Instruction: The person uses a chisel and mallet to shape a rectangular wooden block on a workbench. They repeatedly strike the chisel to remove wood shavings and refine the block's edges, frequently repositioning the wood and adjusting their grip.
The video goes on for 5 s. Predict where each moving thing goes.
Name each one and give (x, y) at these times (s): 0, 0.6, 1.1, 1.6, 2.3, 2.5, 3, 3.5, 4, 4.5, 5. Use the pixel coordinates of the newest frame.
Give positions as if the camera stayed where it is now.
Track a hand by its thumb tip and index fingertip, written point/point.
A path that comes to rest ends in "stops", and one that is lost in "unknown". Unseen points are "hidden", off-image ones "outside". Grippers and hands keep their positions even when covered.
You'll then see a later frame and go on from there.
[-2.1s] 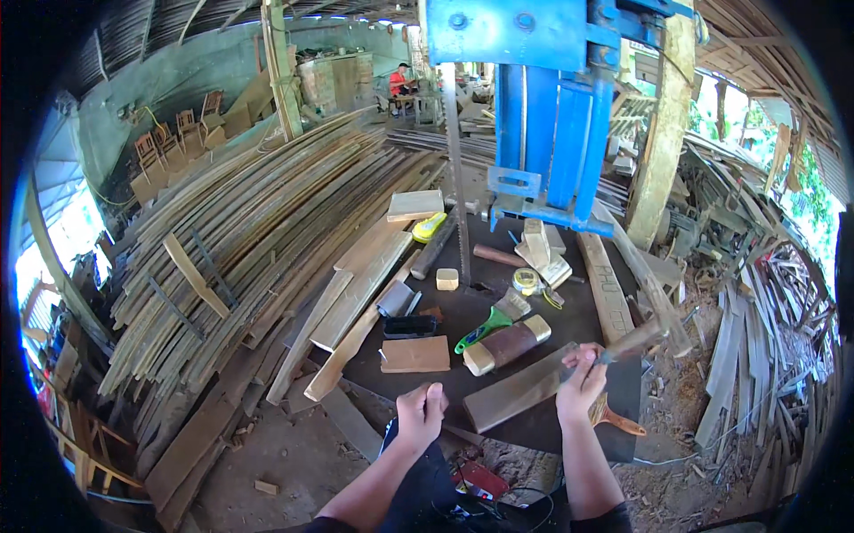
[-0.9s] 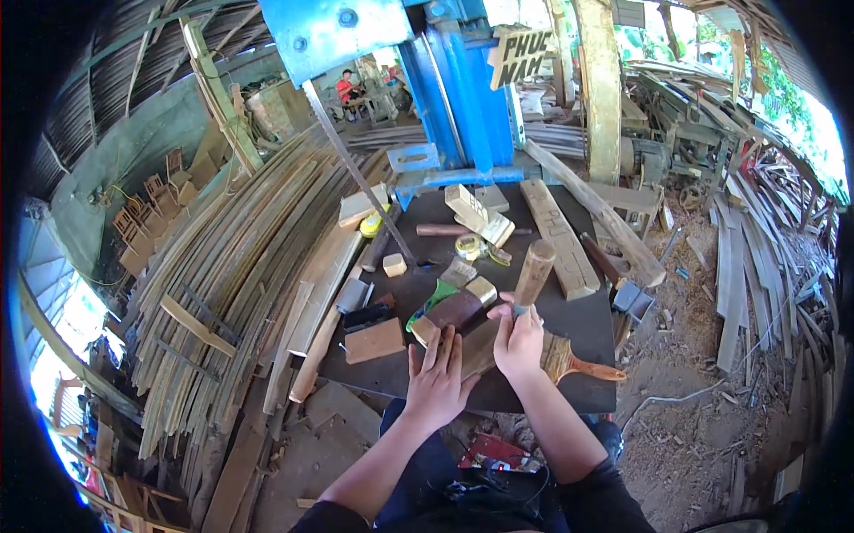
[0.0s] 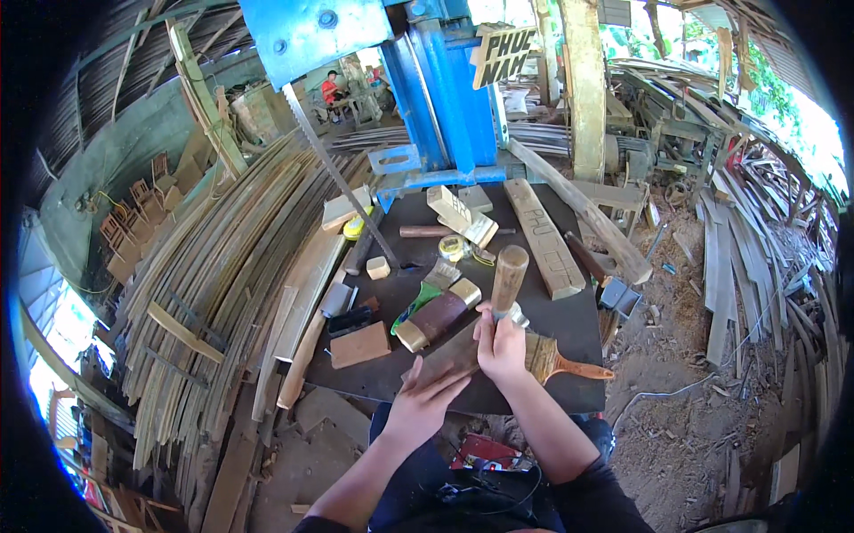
rectangular wooden block: (456, 354) (458, 360) (458, 360) (458, 360) (471, 344) (467, 350) (464, 354) (464, 359) (453, 365) (451, 367) (457, 362)
chisel with light brown handle: (499, 313) (505, 316) (508, 313) (485, 316) (562, 311) (558, 322) (545, 263) (554, 261) (511, 284) (493, 307) (497, 309)
left hand: (447, 395)/(464, 379) (426, 392)/(405, 365) (443, 388)/(426, 409) (503, 410)/(491, 387) (509, 357)/(495, 311) (443, 405)/(439, 401) (432, 413)/(404, 375) (447, 414)/(415, 374) (449, 416)/(400, 367) stops
right hand: (485, 319)/(483, 309) (488, 315)/(483, 321) (498, 315)/(492, 324) (476, 324)/(477, 327) (546, 299)/(531, 310) (540, 300)/(527, 295) (513, 283)/(524, 286) (521, 285)/(526, 285) (479, 312)/(485, 312) (459, 333)/(466, 336) (460, 330)/(468, 331)

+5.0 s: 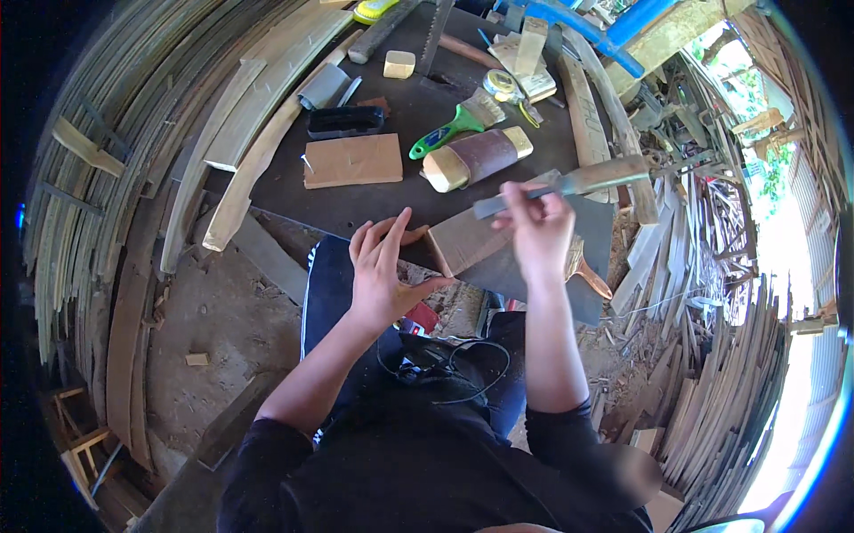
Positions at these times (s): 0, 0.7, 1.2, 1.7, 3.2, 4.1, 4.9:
rectangular wooden block: (488, 224) (493, 219) (493, 220) (502, 219) (524, 224) (514, 228) (503, 225)
chisel with light brown handle: (564, 185) (557, 207) (570, 215) (591, 248) (602, 278) stops
left hand: (446, 285)/(408, 207) (442, 282)/(410, 211) (441, 283)/(407, 212) (438, 280)/(419, 222) (438, 280)/(442, 231) (448, 268)/(432, 212) (438, 258)/(424, 220)
right hand: (507, 186)/(509, 190) (500, 220)/(503, 221) (516, 221)/(516, 220) (543, 244)/(543, 242) (578, 265)/(579, 268) stops

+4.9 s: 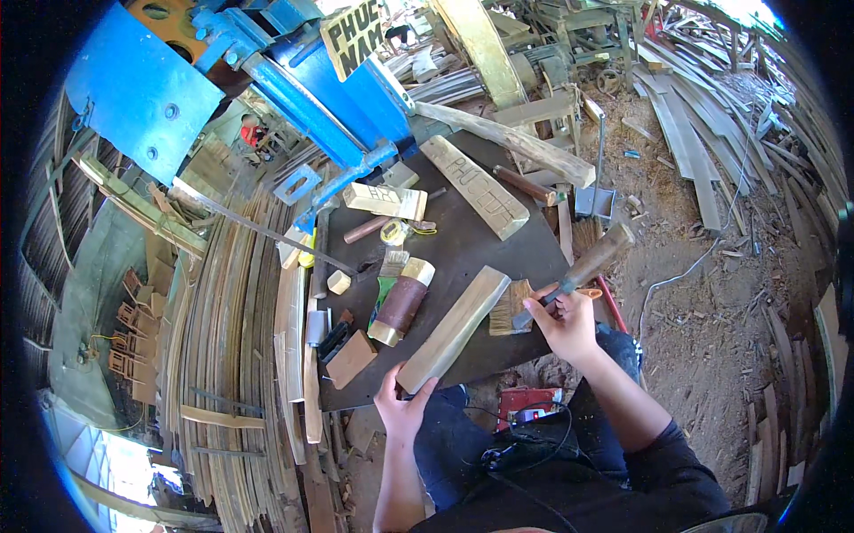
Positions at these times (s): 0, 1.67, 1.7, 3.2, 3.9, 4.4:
chisel with light brown handle: (567, 284) (554, 216) (558, 212) (497, 259) (461, 287) (487, 245)
right hand: (530, 303)/(537, 303) (511, 253)/(520, 253) (520, 242)/(529, 242) (467, 290)/(480, 291) (438, 323)/(456, 322) (462, 287)/(477, 285)

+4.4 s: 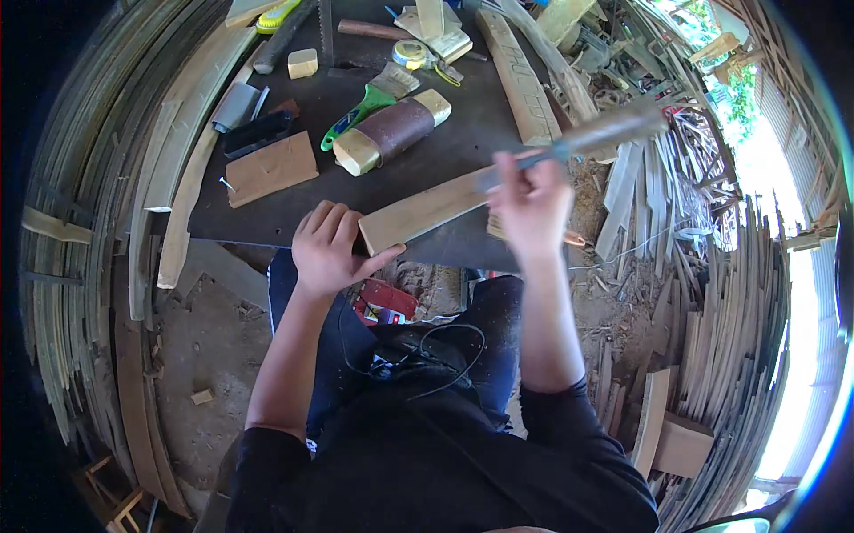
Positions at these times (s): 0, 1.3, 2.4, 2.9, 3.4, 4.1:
rectangular wooden block: (438, 205) (430, 212) (438, 204) (426, 208) (424, 214) (422, 214)
chisel with light brown handle: (562, 148) (550, 149) (494, 184) (473, 184) (503, 202) (583, 154)
left hand: (400, 244)/(357, 224) (402, 246)/(363, 228) (403, 262)/(364, 226) (373, 266)/(361, 227) (354, 281)/(341, 231) (367, 285)/(343, 225)
right hand: (500, 160)/(512, 170) (483, 162)/(490, 171) (423, 206)/(431, 209) (411, 211)/(420, 210) (446, 226)/(449, 226) (539, 159)/(538, 162)

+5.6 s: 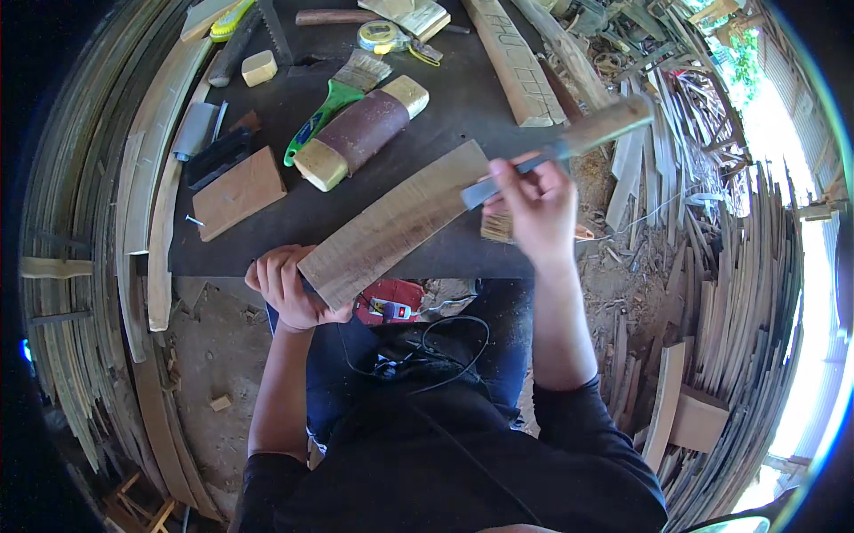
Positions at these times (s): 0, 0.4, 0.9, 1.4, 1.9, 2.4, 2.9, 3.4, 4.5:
chisel with light brown handle: (559, 148) (524, 117) (487, 90) stops
long chisel with dark brown handle: hidden hidden hidden (573, 120) (591, 95) (640, 164) (651, 159) (621, 180) (618, 190)
left hand: (358, 294)/(309, 249) (358, 295)/(306, 248) (359, 294)/(310, 251) (362, 297)/(316, 244) (330, 284)/(288, 234) (298, 269)/(289, 291) (338, 250)/(319, 222) (357, 274)/(341, 238) (355, 278)/(336, 245)
right hand: (495, 166)/(501, 172) (470, 151)/(475, 148) (510, 103)/(513, 91) (565, 125)/(575, 110) (653, 143)/(641, 145) (735, 194)/(729, 186) (633, 115)/(625, 118) (626, 144)/(583, 174) (626, 165)/(588, 193)

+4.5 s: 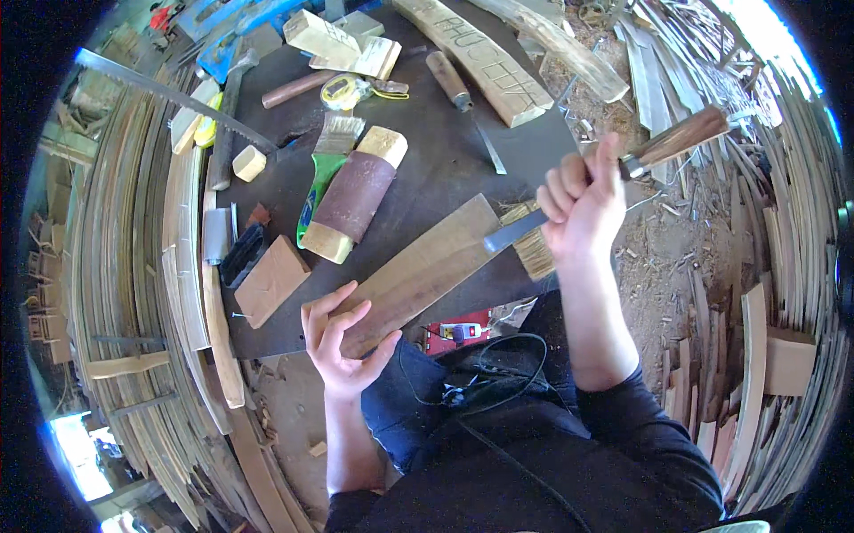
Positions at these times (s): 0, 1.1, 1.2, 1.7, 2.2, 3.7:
rectangular wooden block: (416, 273) (415, 275) (413, 275) (415, 274) (405, 301) (403, 309)
long chisel with dark brown handle: (624, 167) (613, 167) (608, 162) (623, 150) (565, 88) (494, 103)
left hand: (394, 331)/(364, 309) (395, 328)/(367, 303) (394, 328)/(365, 305) (395, 327)/(366, 305) (367, 347)/(351, 306) (465, 330)/(443, 265)
right hand: (623, 134)/(593, 181) (608, 132)/(579, 182) (604, 124)/(578, 181) (619, 111)/(595, 155) (547, 67)/(551, 119) (463, 98)/(493, 141)

